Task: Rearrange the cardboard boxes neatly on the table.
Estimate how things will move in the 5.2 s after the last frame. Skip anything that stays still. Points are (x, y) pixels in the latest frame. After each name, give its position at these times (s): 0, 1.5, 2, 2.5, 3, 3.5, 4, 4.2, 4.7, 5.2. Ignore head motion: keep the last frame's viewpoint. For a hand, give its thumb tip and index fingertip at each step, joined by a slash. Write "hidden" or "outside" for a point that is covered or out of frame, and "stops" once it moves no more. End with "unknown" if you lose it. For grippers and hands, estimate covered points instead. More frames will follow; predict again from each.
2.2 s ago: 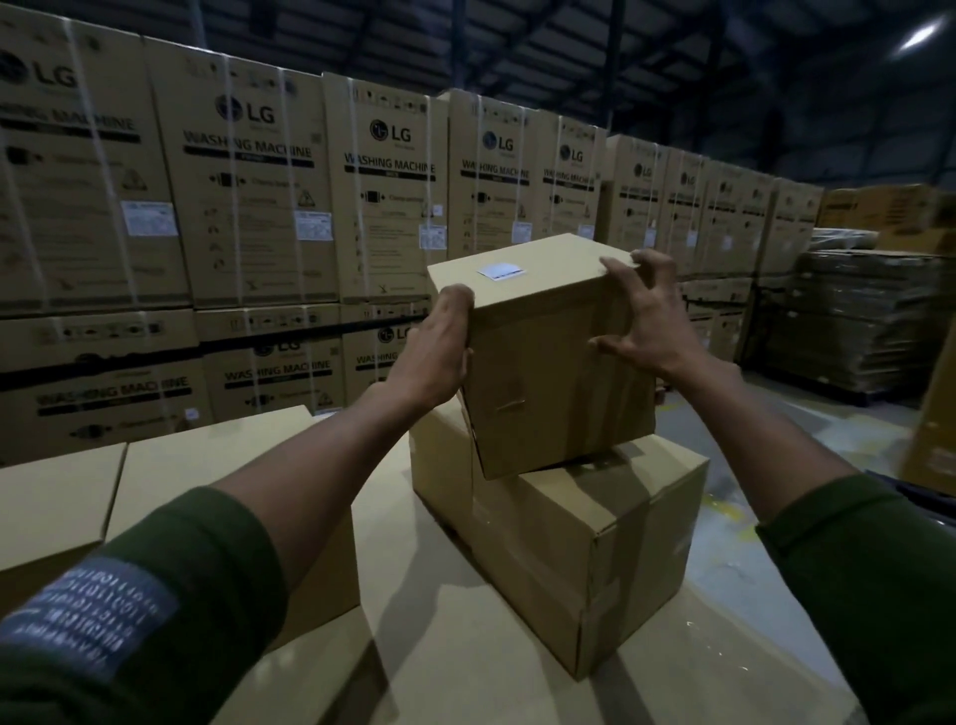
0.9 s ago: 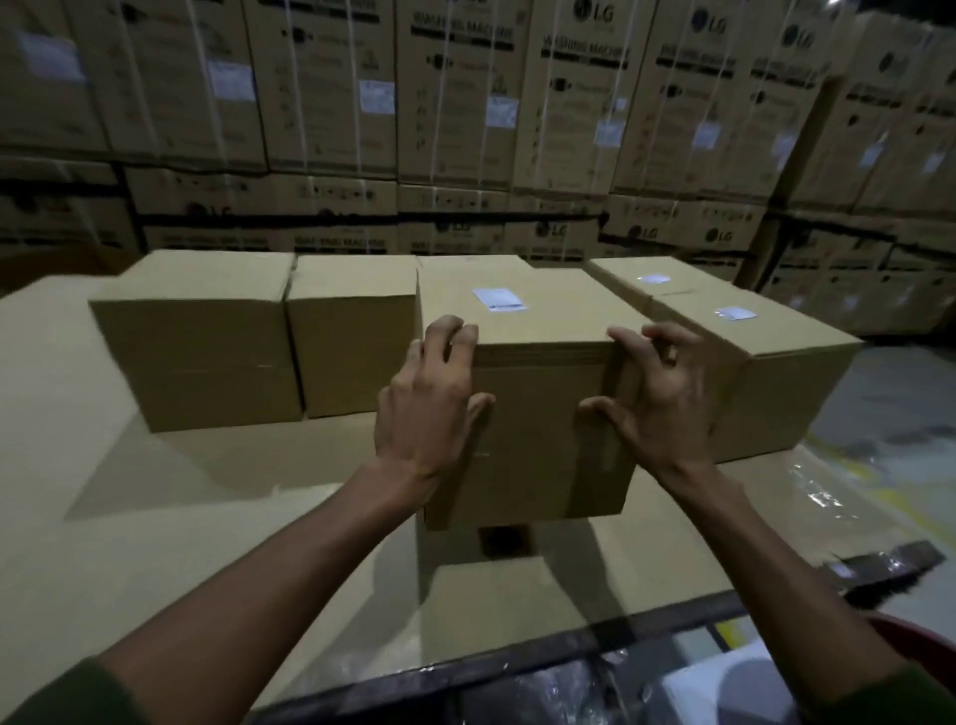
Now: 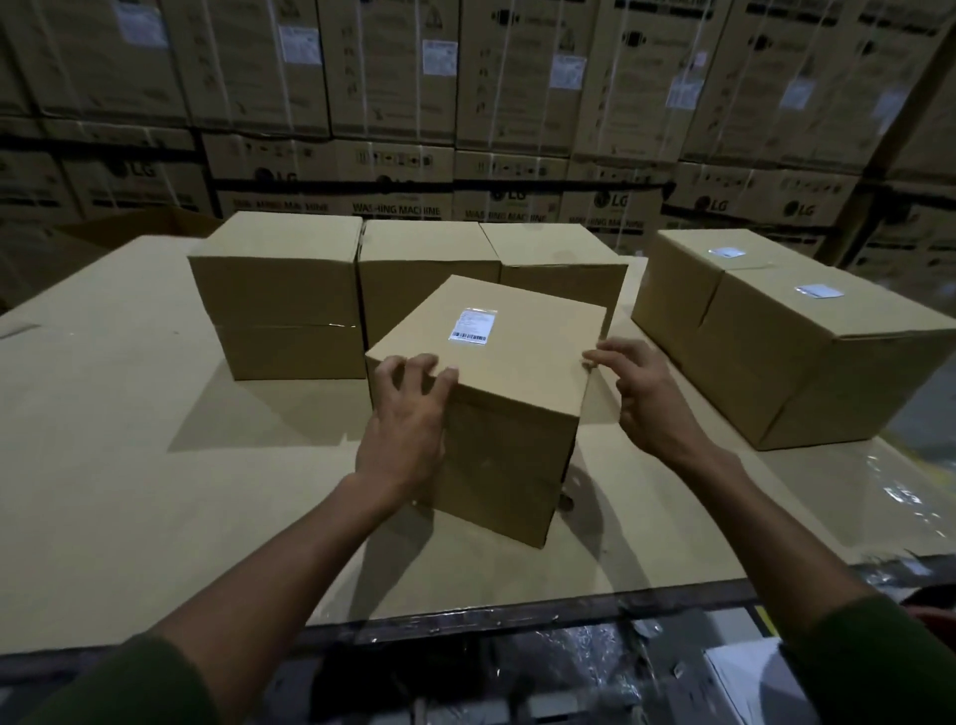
small cardboard box: (487, 401) (448, 400) (454, 397) (452, 398) (453, 397) (451, 401) (450, 399) stops
white barcode label: (474, 326) (440, 315) (440, 316) (437, 318) (437, 317) (438, 308) (456, 272) (444, 282) (435, 299) (418, 286)
left hand: (433, 433)/(448, 374) (385, 347)/(375, 336) (383, 347)/(371, 318) (383, 350)/(370, 318) (384, 352)/(370, 320) (385, 345)/(373, 321) (372, 360)/(371, 343) (374, 364)/(368, 342) (375, 367)/(369, 345) (373, 367)/(369, 353)
right hand: (622, 397)/(590, 354) (517, 338)/(522, 339) (443, 325)/(449, 285) (441, 326)/(443, 305) (441, 329)/(447, 318) (444, 321)/(447, 300) (460, 288)/(463, 288) (447, 291)/(449, 295) (438, 306)/(441, 309) (423, 296)/(428, 303)

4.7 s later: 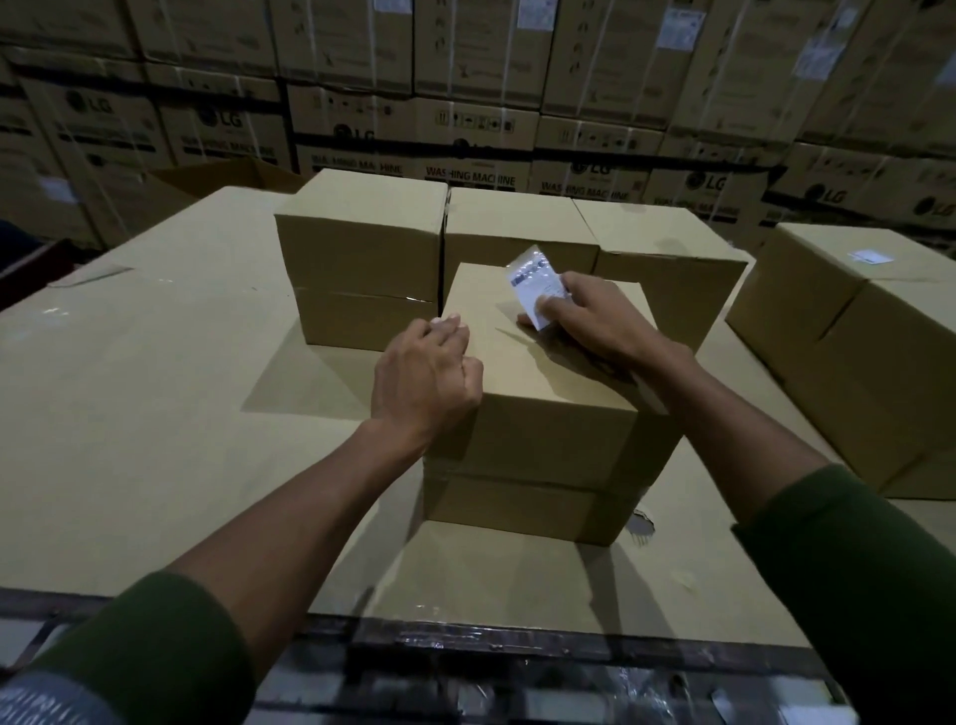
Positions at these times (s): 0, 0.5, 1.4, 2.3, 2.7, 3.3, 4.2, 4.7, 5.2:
small cardboard box: (541, 404) (538, 400) (534, 402) (527, 398) (529, 398) (547, 417) (696, 488) stops
white barcode label: (538, 287) (519, 271) (556, 285) (514, 275) (538, 269) (591, 301) outside hidden hidden
left hand: (467, 359)/(459, 331) (466, 359)/(457, 340) (466, 363)/(457, 347) (462, 364)/(456, 347) (463, 364)/(458, 348) (485, 357)/(486, 346) outside outside (889, 589)/(863, 575)
right hand: (542, 296)/(542, 299) (525, 283)/(526, 291) (559, 297)/(560, 298) (520, 289)/(522, 292) (542, 279)/(543, 280) (597, 313)/(601, 310) outside outside outside

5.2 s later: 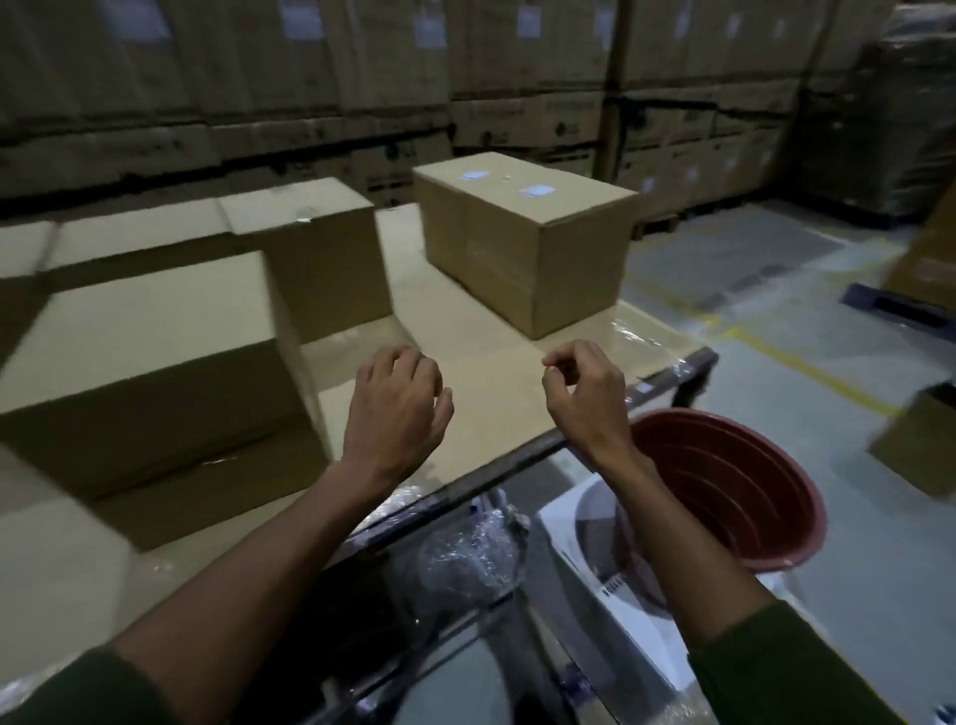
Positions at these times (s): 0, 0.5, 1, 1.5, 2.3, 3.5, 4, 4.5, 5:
small cardboard box: (172, 396) (172, 396) (99, 403) outside outside (39, 414) outside stops
left hand: (441, 392)/(426, 391) (166, 417)/(149, 396) outside outside outside outside outside (245, 336)/(238, 312) (450, 289)/(442, 272)
right hand: (557, 374)/(549, 368) (270, 361)/(281, 344) (154, 400)/(155, 334) outside outside outside (35, 332)/(65, 303) (317, 281)/(321, 274) (535, 234)/(525, 231)

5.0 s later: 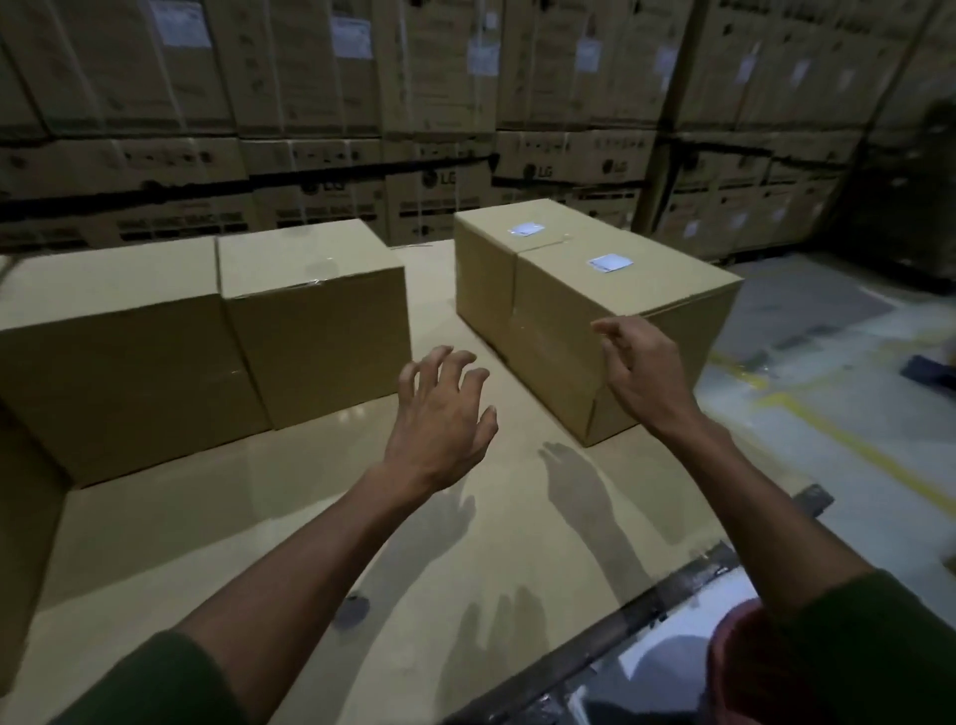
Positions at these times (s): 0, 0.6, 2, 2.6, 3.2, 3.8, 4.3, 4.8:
small cardboard box: (615, 332) (617, 330) (481, 393) (299, 461) (319, 449) (282, 471) (275, 467) (273, 468)
white barcode label: (609, 262) (597, 263) (457, 311) (283, 355) (295, 344) (273, 365) (262, 372) (268, 374)
left hand: (489, 410)/(479, 378) (510, 390)/(501, 362) (441, 417)/(422, 384) (313, 531)/(282, 445) (252, 501)/(202, 408) (183, 403)/(178, 385) (144, 444)/(135, 396) (146, 450)/(135, 399)
right hand: (614, 341)/(598, 332) (604, 325)/(603, 306) (532, 388)/(555, 345) (411, 409)/(384, 423) (410, 370)/(409, 359) (345, 399)/(345, 395) (267, 344)/(248, 326) (279, 349)/(224, 358)

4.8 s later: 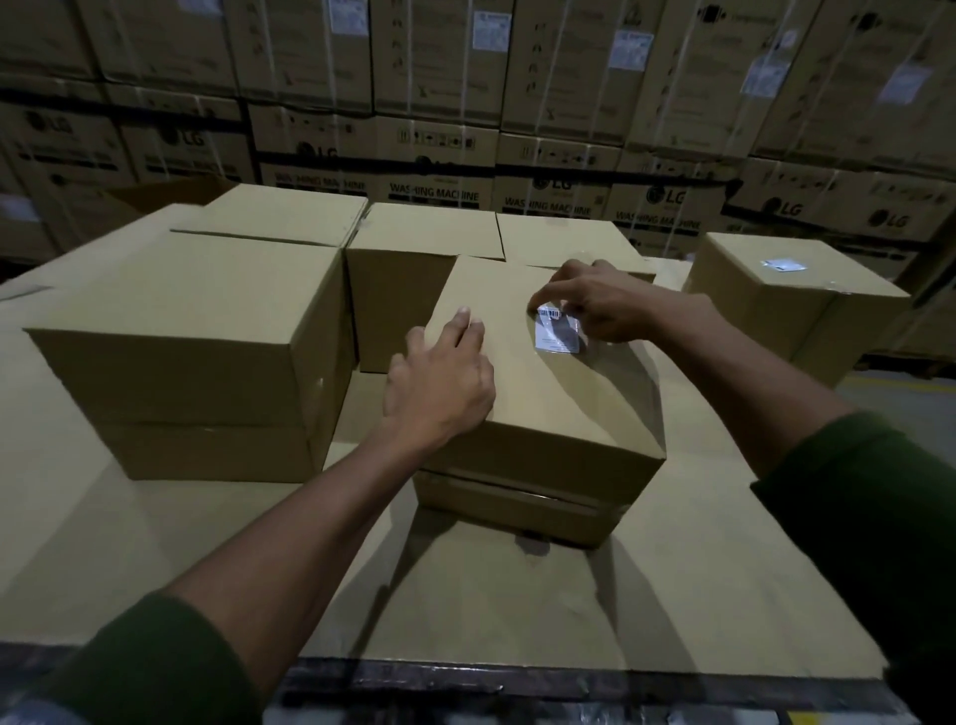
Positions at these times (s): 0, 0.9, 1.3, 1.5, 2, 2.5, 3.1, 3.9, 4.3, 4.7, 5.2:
white barcode label: (557, 330) (557, 323) (558, 318) (564, 314) (577, 287) (551, 293) (543, 320) (561, 314) (526, 300) (557, 294) (572, 307)
left hand: (483, 356)/(477, 318) (486, 335)/(483, 312) (486, 335)/(481, 313) (483, 334)/(478, 314) (488, 332)/(481, 316) (469, 342)/(468, 326) (470, 345)/(460, 321) stops
right hand: (572, 313)/(529, 308) (587, 334)/(533, 316) (590, 339)/(532, 304) (577, 322)/(543, 296) (578, 298)/(588, 285) (549, 278)/(556, 301) (541, 299)/(551, 329) (560, 296)/(565, 320) (526, 285)/(535, 310) (556, 277)/(560, 299) (568, 291)/(576, 314)

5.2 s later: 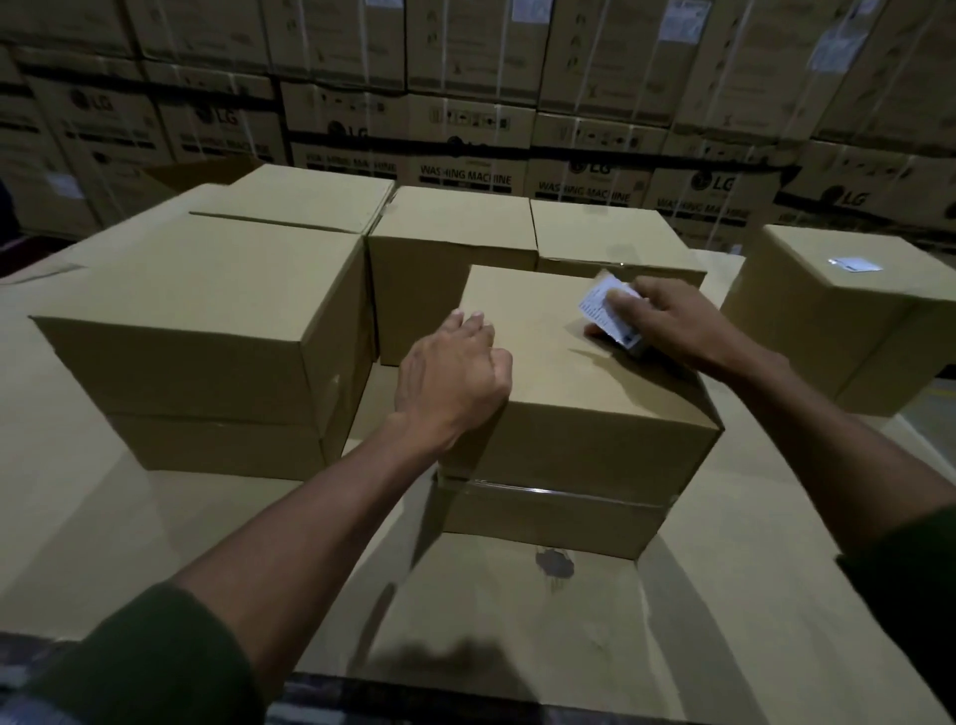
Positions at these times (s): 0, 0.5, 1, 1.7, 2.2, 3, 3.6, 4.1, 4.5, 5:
small cardboard box: (571, 411) (562, 414) (552, 403) (552, 403) (552, 403) (557, 408) (499, 393) (446, 369) (434, 364) (429, 363)
white barcode label: (614, 311) (574, 312) (836, 402) outside hidden hidden hidden hidden hidden hidden
left hand: (496, 349)/(488, 322) (493, 344)/(486, 343) (675, 433)/(677, 392) outside outside/(873, 723) (571, 458)/(574, 415) (428, 413)/(430, 375) (263, 345)/(264, 316) (275, 354)/(269, 321) (287, 354)/(272, 320)
right hand: (611, 292)/(619, 318) (569, 294)/(586, 307) (832, 391)/(850, 425) outside outside (731, 437)/(734, 426) (548, 437)/(580, 361) (486, 400)/(516, 335) (478, 395)/(508, 332) (477, 395)/(506, 332)

